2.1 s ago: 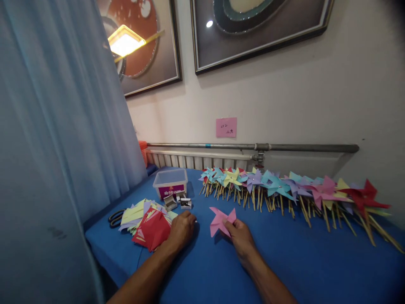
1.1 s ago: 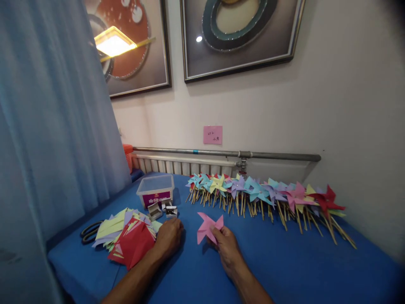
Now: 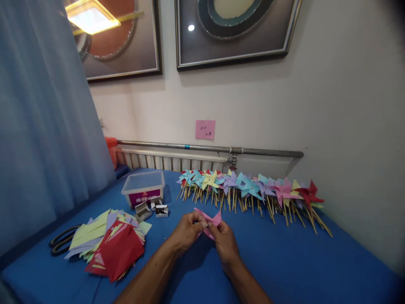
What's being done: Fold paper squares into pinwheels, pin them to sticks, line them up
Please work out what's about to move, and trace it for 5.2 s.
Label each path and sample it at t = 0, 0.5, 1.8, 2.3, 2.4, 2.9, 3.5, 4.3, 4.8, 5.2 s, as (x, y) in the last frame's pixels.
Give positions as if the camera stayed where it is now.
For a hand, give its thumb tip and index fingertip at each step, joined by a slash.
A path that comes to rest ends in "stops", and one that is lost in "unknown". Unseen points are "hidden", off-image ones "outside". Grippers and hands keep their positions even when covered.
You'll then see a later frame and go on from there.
left hand: (209, 223)/(203, 227) (207, 222)/(203, 227) (208, 221)/(202, 226) (204, 223)/(201, 227) stops
right hand: (205, 219)/(204, 216) (206, 219)/(203, 217) (206, 221)/(203, 220) (203, 222)/(203, 222) (203, 222)/(202, 222) (202, 223)/(202, 220) (203, 223)/(204, 222) (204, 223)/(205, 225) (204, 223)/(205, 224) (205, 222)/(204, 221)

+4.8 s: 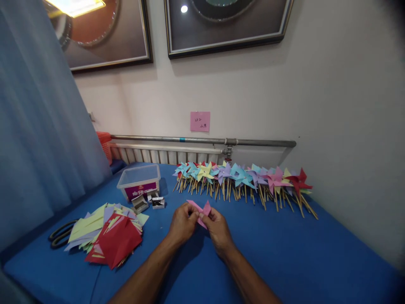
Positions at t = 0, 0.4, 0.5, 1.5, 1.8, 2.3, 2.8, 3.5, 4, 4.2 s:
left hand: (195, 212)/(196, 218) (198, 212)/(194, 213) (198, 211)/(192, 210) (200, 215)/(194, 216) (199, 215)/(193, 216) (201, 215)/(194, 219) (199, 216)/(200, 216) (198, 214)/(195, 210) (138, 255)/(143, 243) (132, 243)/(136, 229)

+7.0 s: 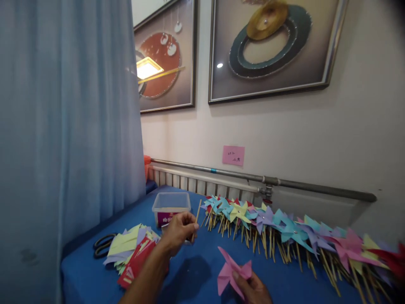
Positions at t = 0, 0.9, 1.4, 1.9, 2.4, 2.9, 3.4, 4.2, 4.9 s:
pink paper pinwheel: hidden (247, 257) (242, 260) (243, 260) (239, 260) (232, 262) (236, 261) (243, 258) (235, 260)
thin wooden stick: (196, 221) (210, 257) (214, 264) (210, 267) (207, 265) (207, 264) (208, 263) (212, 254) hidden
left hand: (198, 224)/(193, 224) (216, 254)/(214, 261) (215, 264)/(216, 268) (216, 255)/(212, 256) (214, 257)/(213, 257) (225, 268)/(220, 273) (215, 255)/(212, 251) (212, 259)/(216, 265) (221, 265)/(222, 277)

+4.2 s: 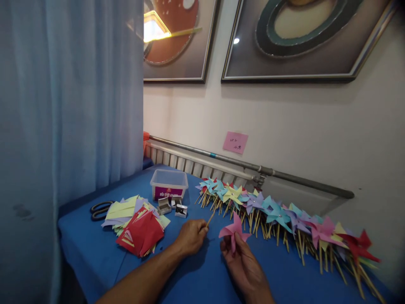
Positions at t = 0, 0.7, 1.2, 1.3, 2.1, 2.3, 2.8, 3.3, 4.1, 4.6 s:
pink paper pinwheel: (235, 231) (228, 232) stops
left hand: (206, 229)/(209, 235) (215, 235)/(213, 244) (219, 236)/(215, 246) (220, 235)/(215, 246) (216, 238)/(214, 248) (218, 238)/(215, 248) (217, 239)/(216, 248) (212, 235)/(212, 244) (217, 237)/(215, 248) (213, 236)/(212, 245)
right hand: (233, 231)/(237, 237) (227, 233)/(231, 235) (223, 235)/(227, 234) (223, 235)/(227, 234) (224, 234)/(226, 235) (225, 233)/(226, 235) (224, 233)/(225, 234) (226, 232)/(227, 235) (225, 233)/(227, 234) (224, 235)/(229, 236)

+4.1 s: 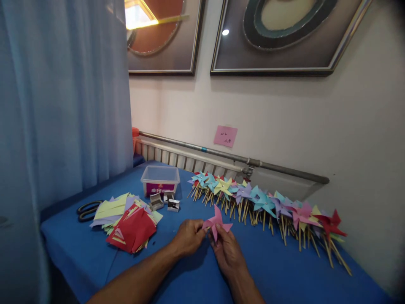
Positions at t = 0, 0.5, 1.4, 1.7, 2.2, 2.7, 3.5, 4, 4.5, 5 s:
right hand: (215, 223)/(217, 223) (214, 225)/(219, 225) (215, 222)/(214, 224) (216, 222)/(214, 223) (215, 221)/(214, 223) (215, 222)/(215, 221) (215, 222)/(215, 222) (216, 222)/(215, 223) (216, 222)/(216, 224) (222, 219)/(222, 220)

